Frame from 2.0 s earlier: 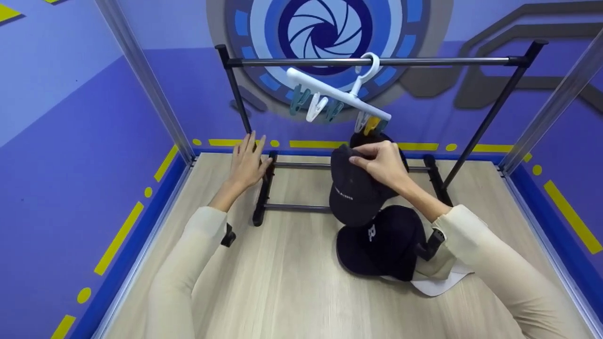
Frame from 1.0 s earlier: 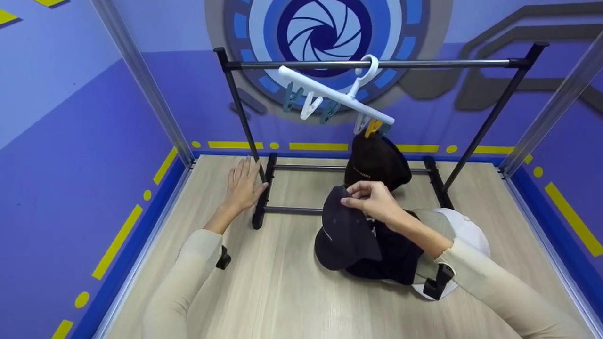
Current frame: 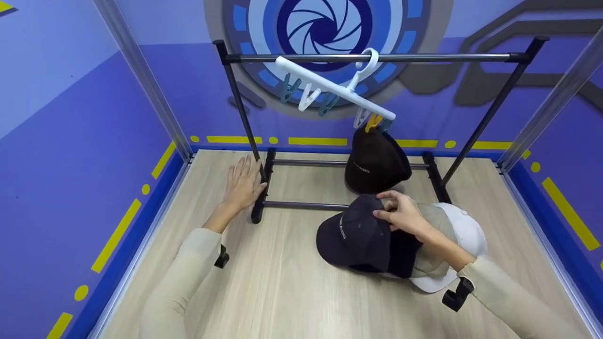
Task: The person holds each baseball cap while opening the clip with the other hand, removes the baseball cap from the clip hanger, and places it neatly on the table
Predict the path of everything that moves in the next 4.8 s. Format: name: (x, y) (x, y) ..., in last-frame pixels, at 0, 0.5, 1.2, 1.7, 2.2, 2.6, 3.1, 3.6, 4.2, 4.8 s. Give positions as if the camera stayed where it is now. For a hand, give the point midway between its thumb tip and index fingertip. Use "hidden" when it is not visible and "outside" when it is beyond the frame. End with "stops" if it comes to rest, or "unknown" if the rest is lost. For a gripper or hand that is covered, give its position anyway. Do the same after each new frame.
left hand: (267, 174) (268, 176) (278, 181) (317, 170) (355, 143) (364, 129) (373, 130) (376, 125) (373, 125) (368, 121)
right hand: (378, 209) (386, 214) (398, 212) (402, 199) (398, 167) (386, 142) (382, 141) (379, 144) (374, 148) (375, 152)

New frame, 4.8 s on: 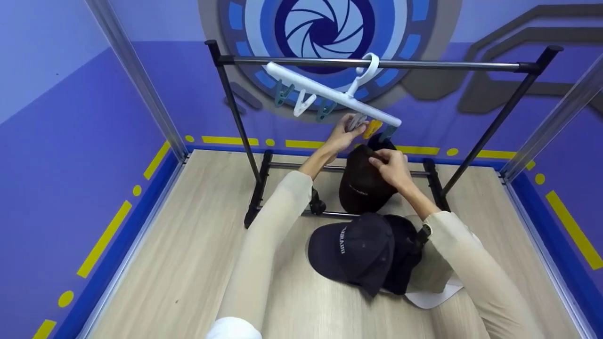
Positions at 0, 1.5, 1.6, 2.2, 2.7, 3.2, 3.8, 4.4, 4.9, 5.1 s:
dark brown baseball cap: (367, 180) (383, 174) (381, 174) (362, 176) (340, 205) (334, 232) (329, 243) (334, 248) stops
left hand: (367, 128) (246, 168) unknown
right hand: (374, 161) (390, 143) (388, 143) (371, 145) (346, 172) (335, 204) (351, 220) (367, 228) (376, 225) (382, 218)

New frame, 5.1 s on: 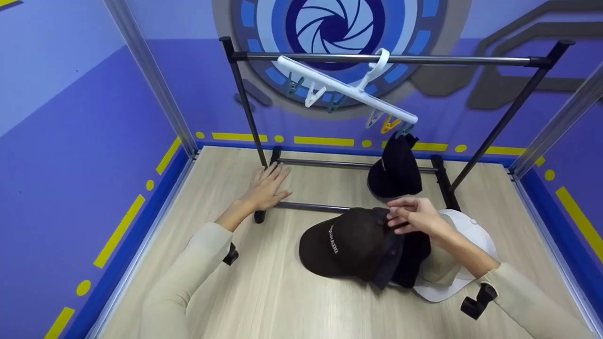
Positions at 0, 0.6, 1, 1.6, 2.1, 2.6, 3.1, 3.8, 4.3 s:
white clip hanger: (348, 91) (348, 91) (348, 91) (351, 93) (350, 91) (351, 91) (352, 90) (354, 90) (368, 101)
left hand: (294, 182) (354, 165) (382, 143) (405, 139) (406, 137) stops
right hand: (391, 212) (414, 175) (413, 158) (405, 153) (402, 156) (402, 158) (399, 163) stops

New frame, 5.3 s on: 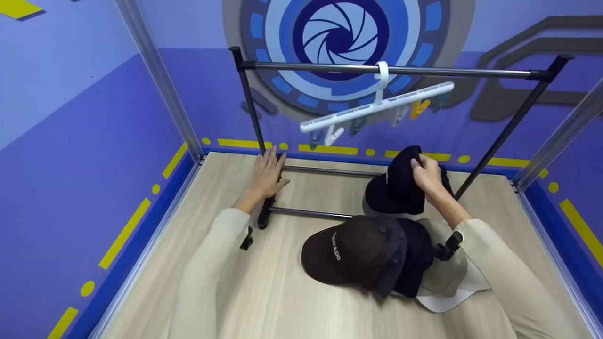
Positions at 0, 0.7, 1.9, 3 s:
black baseball cap with small logo: (398, 184) (388, 179) (328, 218) (328, 251)
right hand: (414, 161) (404, 155) (341, 190) (352, 231)

